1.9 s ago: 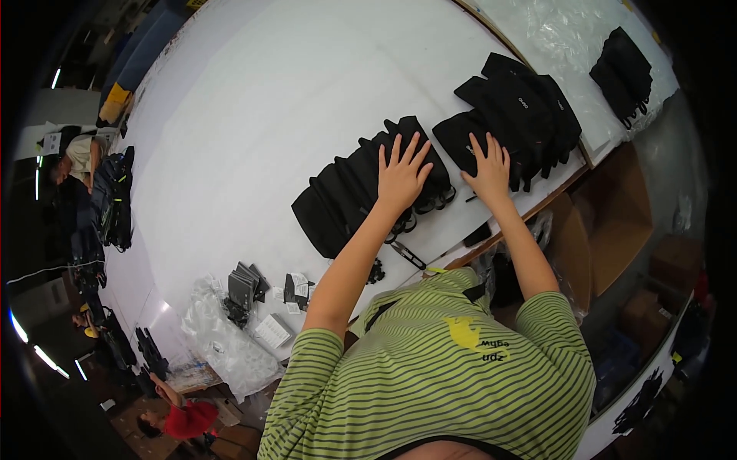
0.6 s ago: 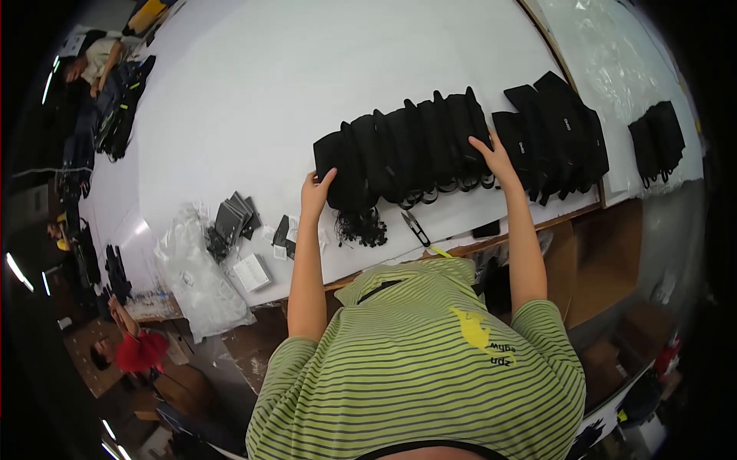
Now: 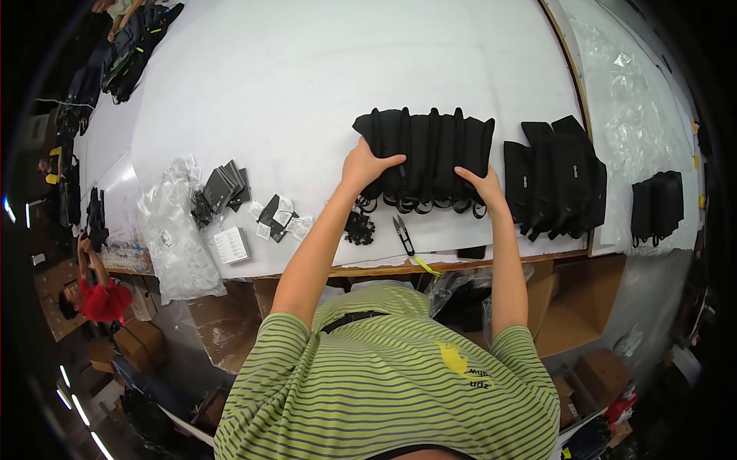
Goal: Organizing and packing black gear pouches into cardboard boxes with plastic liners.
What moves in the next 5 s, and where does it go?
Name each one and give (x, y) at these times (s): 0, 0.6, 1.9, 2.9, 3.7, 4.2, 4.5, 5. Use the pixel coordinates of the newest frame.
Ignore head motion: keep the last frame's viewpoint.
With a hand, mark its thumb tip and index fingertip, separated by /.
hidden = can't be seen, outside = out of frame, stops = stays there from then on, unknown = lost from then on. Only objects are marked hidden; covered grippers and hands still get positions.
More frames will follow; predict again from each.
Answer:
row of black pouches: (428, 158) (324, 133) (261, 317) (261, 301) (251, 312) (251, 312) (251, 312) hidden
left hand: (403, 158)/(374, 137) (315, 146)/(295, 121) (263, 325)/(272, 328) (258, 305)/(250, 309) (266, 306)/(267, 305) (290, 370)/(294, 365) (247, 347)/(255, 346) (245, 313)/(254, 316)
right hand: (456, 168)/(466, 160) (411, 132)/(419, 116) (257, 309)/(268, 295) (256, 287)/(253, 276) (267, 289)/(268, 287) (250, 309)/(253, 310) (256, 307)/(255, 303) (394, 288)/(391, 284)

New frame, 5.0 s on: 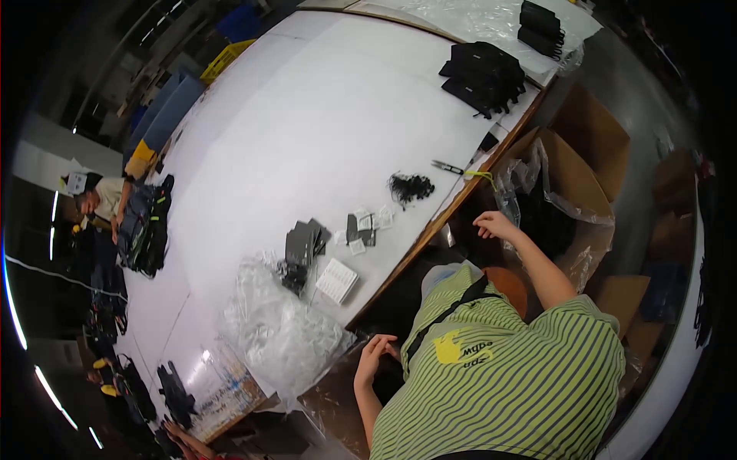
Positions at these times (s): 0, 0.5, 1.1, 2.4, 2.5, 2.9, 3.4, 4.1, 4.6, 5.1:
black pouch: hidden (500, 59) (421, 105) (403, 105) stops
black pouch: hidden (464, 102) (464, 102) (462, 96) (460, 92) (415, 109) (421, 107) (421, 107) hidden hidden
black pouch: hidden hidden (459, 71) (459, 71) (459, 71) (459, 71) (456, 68) (426, 108) stops
black pouch: hidden hidden hidden hidden hidden hidden hidden (478, 64) (479, 65) (431, 100)
left hand: (383, 337)/(394, 338) (415, 189)/(419, 190) (415, 112)/(405, 123) unknown
right hand: (477, 220)/(473, 223) (490, 70)/(496, 63) (446, 125)/(439, 108) (475, 112)/(477, 95) (471, 110)/(470, 96) (423, 129)/(422, 119) (457, 85)/(453, 70) (433, 116)/(430, 114) (483, 72)/(484, 60) (445, 109)/(444, 96)

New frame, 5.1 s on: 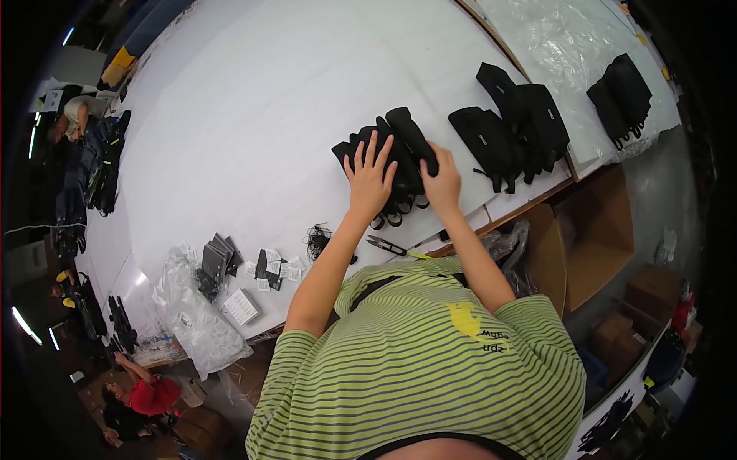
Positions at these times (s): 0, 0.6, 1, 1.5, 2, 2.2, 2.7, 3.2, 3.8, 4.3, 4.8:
black pouch: (413, 140) (413, 151) (420, 154) (420, 154) hidden hidden hidden hidden hidden hidden hidden
black pouch: (493, 143) (493, 143) (481, 135) (445, 134) (425, 153) (423, 153) (423, 153) hidden hidden hidden hidden
black pouch: hidden hidden hidden (499, 141) (499, 141) (490, 133) (445, 143) (424, 154) hidden hidden hidden
black pouch: hidden hidden hidden hidden (501, 94) (501, 94) (501, 94) (454, 118) (439, 143) (442, 144) hidden
black pouch: hidden hidden hidden hidden hidden hidden hidden (479, 108) (480, 109) (484, 100) (452, 139)
left hand: (397, 165)/(393, 140) (421, 156)/(415, 130) (420, 159)/(414, 132) (419, 159)/(412, 131) (425, 161)/(422, 133) (424, 160)/(419, 132) (420, 161)/(415, 133) (419, 161)/(414, 133) (442, 154)/(433, 124) (447, 155)/(435, 123) (448, 153)/(448, 124)
right hand: (426, 160)/(435, 140) (424, 171)/(426, 150) (485, 154)/(489, 121) (459, 131)/(457, 121) (435, 152)/(434, 140) (489, 152)/(496, 127) (460, 151)/(454, 143) (470, 127)/(466, 122) (447, 143)/(444, 140) (486, 116)/(497, 101) (460, 145)/(465, 129)

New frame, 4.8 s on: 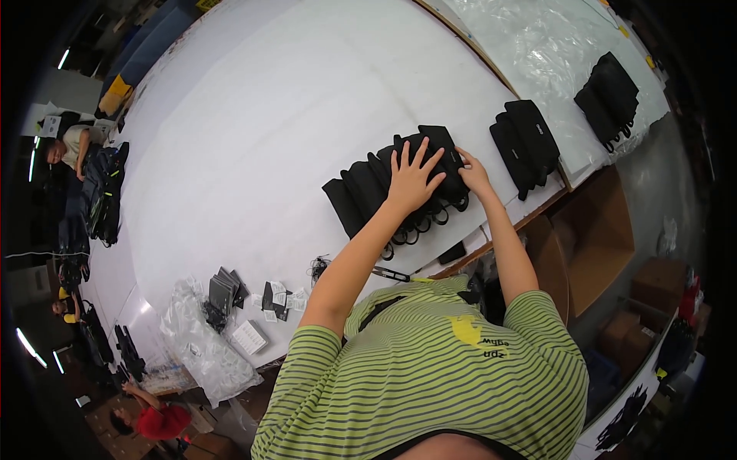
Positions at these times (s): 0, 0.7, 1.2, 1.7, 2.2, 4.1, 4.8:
row of black pouches: hidden hidden hidden (396, 191) (396, 191) (418, 184) (420, 179)
black pouch: (447, 161) (449, 177) hidden hidden hidden hidden hidden
black pouch: (512, 155) (512, 155) (462, 134) hidden hidden hidden hidden
right hand: (455, 166)/(458, 149) (472, 163)/(475, 144) (478, 154)/(487, 136) (479, 152)/(481, 138) (483, 167)/(480, 159) (475, 173)/(483, 155) (449, 182)/(454, 168)

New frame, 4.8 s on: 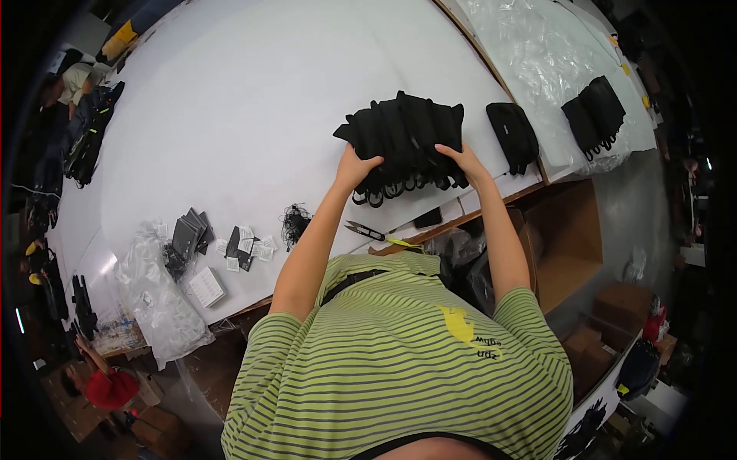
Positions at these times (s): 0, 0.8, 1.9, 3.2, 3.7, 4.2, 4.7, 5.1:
row of black pouches: (405, 144) (188, 285) (251, 319) (223, 342) hidden hidden hidden hidden
left hand: (382, 159)/(358, 137) (206, 331)/(185, 333) (238, 333)/(239, 332) (210, 371)/(210, 371) (200, 391)/(204, 383) (255, 327)/(269, 321) (415, 293)/(417, 297) (434, 272)/(418, 264)
right hand: (434, 147)/(439, 141) (215, 268)/(204, 231) (232, 318)/(227, 302) (212, 333)/(208, 332) (242, 369)/(242, 369) (319, 292)/(312, 289) (342, 269)/(347, 266) (445, 320)/(438, 315)

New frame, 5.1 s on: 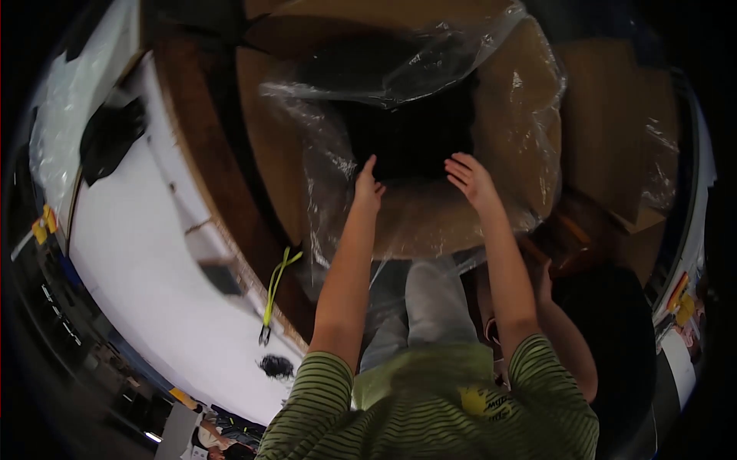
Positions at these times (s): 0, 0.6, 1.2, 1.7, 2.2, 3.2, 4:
bundle of loose black pouches: (409, 127) (389, 137) (386, 135) (386, 143) (382, 129) (231, 259) (238, 375)
left hand: (376, 155)/(368, 166) (322, 133)/(324, 142) (320, 132)/(312, 140) (329, 136)/(325, 137) (353, 126)/(339, 121) (250, 385)/(215, 341) (258, 407)/(263, 394)
right hand: (460, 154)/(451, 155) (427, 142)/(436, 154) (441, 135)/(446, 137) (422, 135)/(430, 140) (410, 128)/(409, 119) (390, 314)/(375, 256) (239, 360)/(228, 340)

